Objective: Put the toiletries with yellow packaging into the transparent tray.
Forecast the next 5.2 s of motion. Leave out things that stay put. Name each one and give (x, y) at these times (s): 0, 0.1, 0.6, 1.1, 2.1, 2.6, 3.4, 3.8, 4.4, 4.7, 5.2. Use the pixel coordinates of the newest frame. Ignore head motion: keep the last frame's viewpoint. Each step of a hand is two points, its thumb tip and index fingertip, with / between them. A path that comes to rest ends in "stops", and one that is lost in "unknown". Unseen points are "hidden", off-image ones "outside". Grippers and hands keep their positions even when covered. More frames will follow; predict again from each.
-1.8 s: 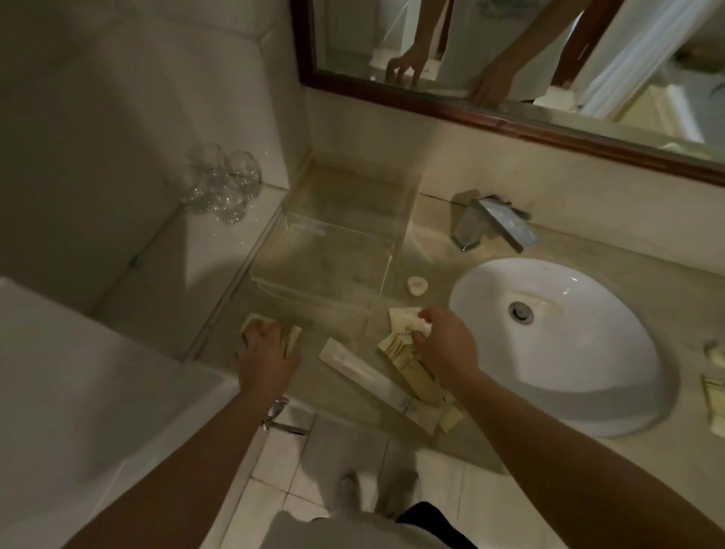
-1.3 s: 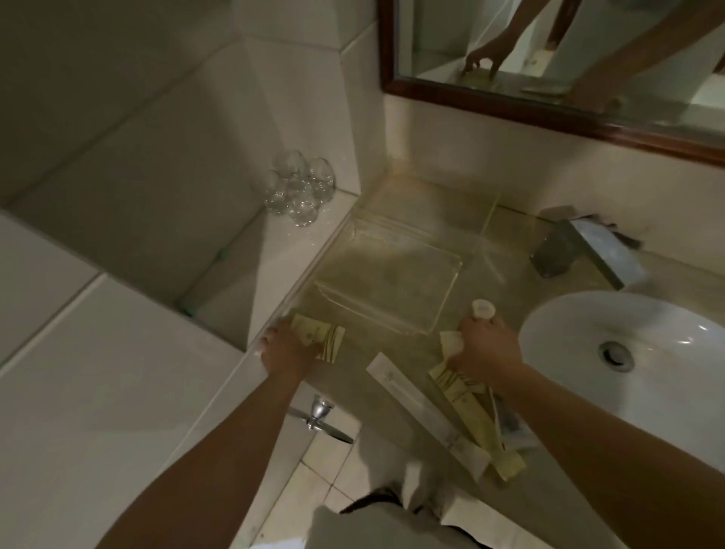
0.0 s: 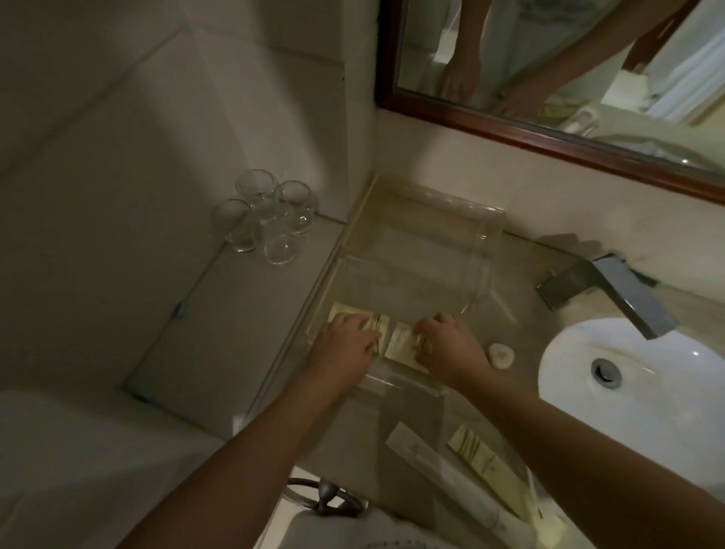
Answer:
long yellow packet: (498, 478) (498, 478) (498, 478) (475, 457) (392, 332) (401, 305) (394, 310) stops
long white packet: (455, 484) (455, 484) (455, 484) (455, 484) (455, 484) (455, 484) (455, 484) (455, 484) (440, 467) (447, 489) (391, 351)
left hand: (370, 344)/(380, 331) (370, 344)/(375, 334) (368, 351)/(373, 342) (440, 428)/(446, 422) (347, 315)/(341, 310) (353, 286)/(352, 291) (340, 282)/(347, 288) (339, 284)/(346, 289) (424, 439)/(418, 418) (422, 470)/(415, 457) (343, 330)/(345, 327)
right hand: (417, 353)/(414, 329) (413, 355)/(409, 330) (414, 348)/(414, 329) (501, 472)/(500, 458) (437, 343)/(435, 342) (437, 308)/(438, 309) (434, 313)/(431, 317) (434, 313)/(431, 319) (466, 496)/(475, 474) (475, 502)/(478, 501) (418, 354)/(421, 352)

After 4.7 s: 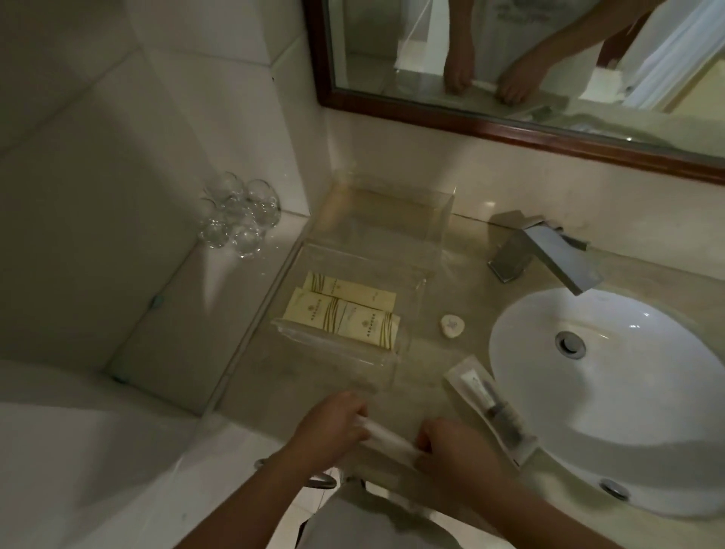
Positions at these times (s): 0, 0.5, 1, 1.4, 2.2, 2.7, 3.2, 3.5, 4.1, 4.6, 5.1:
long white packet: (391, 443) (324, 313) (312, 303) (274, 288) stops
round white wrapped soap: (452, 326) (452, 326) (452, 326) (450, 329) (445, 334) (385, 302) (313, 284) (304, 283) stops
translucent white razor packet: (493, 410) (493, 410) (493, 410) (493, 410) (493, 410) (493, 410) hidden hidden hidden (486, 400) (461, 385)
left hand: (372, 430)/(367, 419) (296, 306)/(296, 302) (303, 300)/(300, 298) (333, 300)/(331, 299) (415, 337)/(414, 334) (340, 318)/(341, 310) (293, 318)/(288, 304) (288, 308)/(279, 292) (286, 307)/(279, 288) (449, 352)/(447, 325) (443, 371)/(436, 374)
right hand: (419, 455)/(423, 455) (364, 323)/(366, 321) (363, 318)/(358, 321) (407, 302)/(407, 298) (437, 340)/(445, 324) (378, 313)/(374, 287) (306, 296)/(308, 272) (298, 291)/(305, 273) (311, 289)/(314, 274) (485, 395)/(504, 375) (470, 408)/(490, 411)

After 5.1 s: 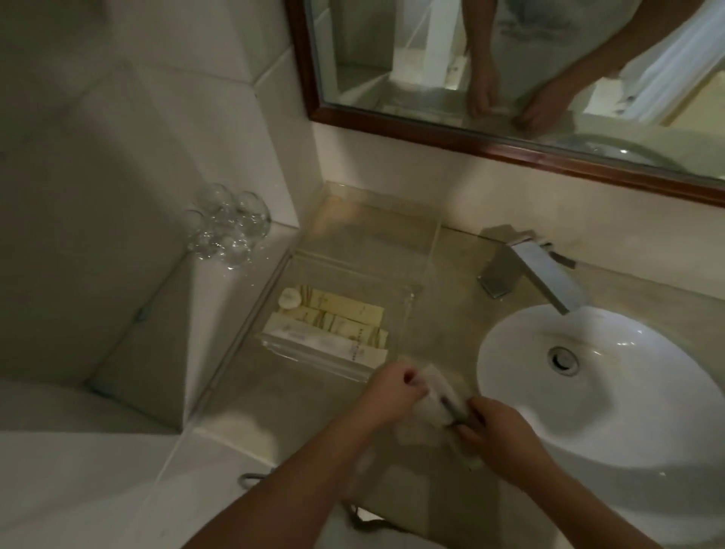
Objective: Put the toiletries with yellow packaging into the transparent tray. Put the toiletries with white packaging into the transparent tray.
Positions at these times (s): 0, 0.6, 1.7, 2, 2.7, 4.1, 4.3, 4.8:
translucent white razor packet: (444, 405) (351, 310) (364, 325) stops
left hand: (428, 389)/(420, 393) (322, 300)/(319, 294) (359, 340)/(359, 308) (360, 344)/(359, 311) (589, 479)/(582, 430) outside outside outside
right hand: (455, 428)/(475, 432) (372, 307)/(369, 306) (374, 321)/(380, 312) (376, 323)/(379, 315) (630, 495)/(648, 467) outside outside outside

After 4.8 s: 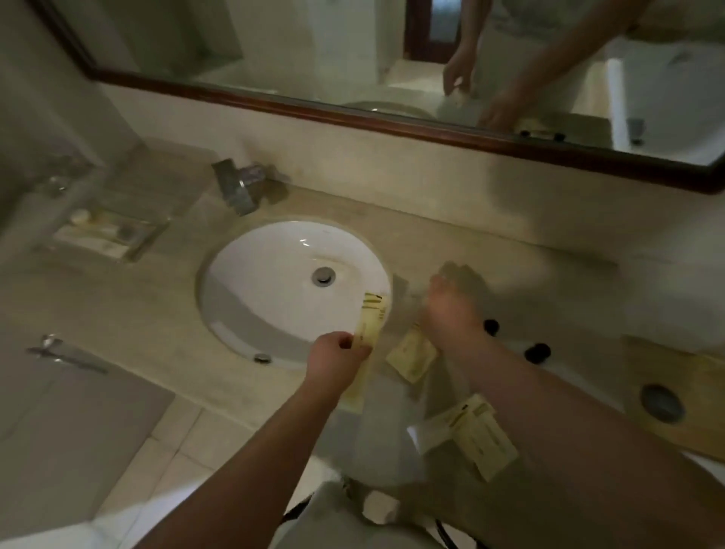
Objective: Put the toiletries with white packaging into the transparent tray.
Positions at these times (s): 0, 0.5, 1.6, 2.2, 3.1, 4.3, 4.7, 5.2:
long yellow packet: (364, 346) (203, 309) (50, 193) (81, 184) (57, 192) (91, 180) (100, 194) (107, 200)
round white wrapped soap: hidden hidden (114, 206) (120, 198) (107, 211) (144, 186) (134, 189) (121, 192)
left hand: (368, 345)/(362, 358) (225, 306)/(226, 305) (80, 207)/(76, 210) (108, 199)/(106, 204) (69, 204)/(66, 192) (77, 179)/(80, 184) (91, 196)/(91, 201) (105, 209)/(107, 206)
right hand: (431, 306)/(436, 283) (404, 299)/(415, 287) (108, 207)/(113, 213) (114, 201)/(128, 195) (96, 219)/(107, 220) (139, 189)/(144, 196) (142, 195)/(147, 204) (135, 209)/(139, 209)

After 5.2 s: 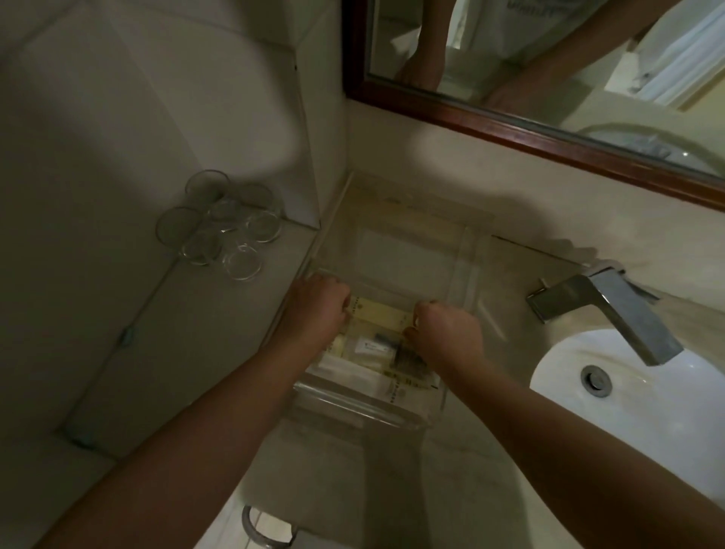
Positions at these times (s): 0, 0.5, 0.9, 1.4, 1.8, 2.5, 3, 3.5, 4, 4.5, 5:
long yellow packet: (379, 314) (352, 294) stops
round white wrapped soap: (423, 313) (403, 318) (337, 333) (329, 325) (330, 326) (338, 333) (338, 333) (336, 328) (341, 309) (343, 317) (337, 327)
left hand: (345, 310)/(344, 303) (306, 289)/(310, 296) (311, 324)/(312, 307) (314, 326)/(317, 307) (313, 324)/(316, 309) (401, 348)/(404, 326) (283, 357)/(288, 336) (292, 342)/(293, 324) (290, 334)/(295, 318) (295, 333)/(301, 317) (308, 337)/(317, 322)
right hand: (409, 321)/(423, 324) (396, 317)/(392, 318) (332, 340)/(330, 327) (330, 340)/(324, 303) (329, 339)/(329, 305) (467, 382)/(468, 345) (355, 356)/(356, 323) (337, 349)/(342, 311) (348, 304)/(337, 316) (350, 314)/(347, 316) (345, 321)/(354, 318)

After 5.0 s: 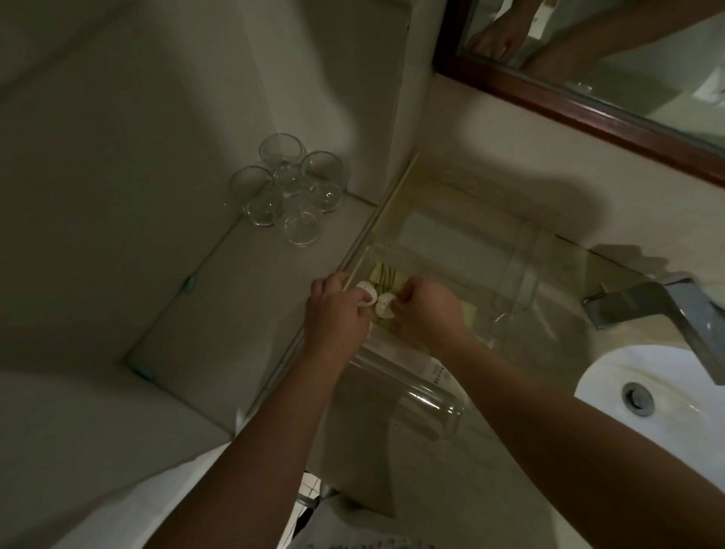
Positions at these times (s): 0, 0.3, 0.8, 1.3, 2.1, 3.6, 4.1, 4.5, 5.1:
small yellow sachet: hidden hidden hidden outside outside outside (435, 372) (415, 294) (412, 277)
small yellow sachet: hidden hidden hidden outside outside outside (541, 403) (508, 331) (499, 322)
left hand: (359, 309)/(368, 296) (359, 309)/(368, 296) (385, 315)/(382, 299) outside outside (450, 523)/(452, 518) (403, 366)/(403, 349) (389, 297)/(394, 274) (385, 288)/(396, 278)
right hand: (396, 299)/(404, 297) (371, 316)/(390, 294) (407, 321)/(426, 297) outside outside (557, 515)/(545, 509) (523, 362)/(508, 352) (510, 331)/(495, 321) (513, 322)/(491, 315)

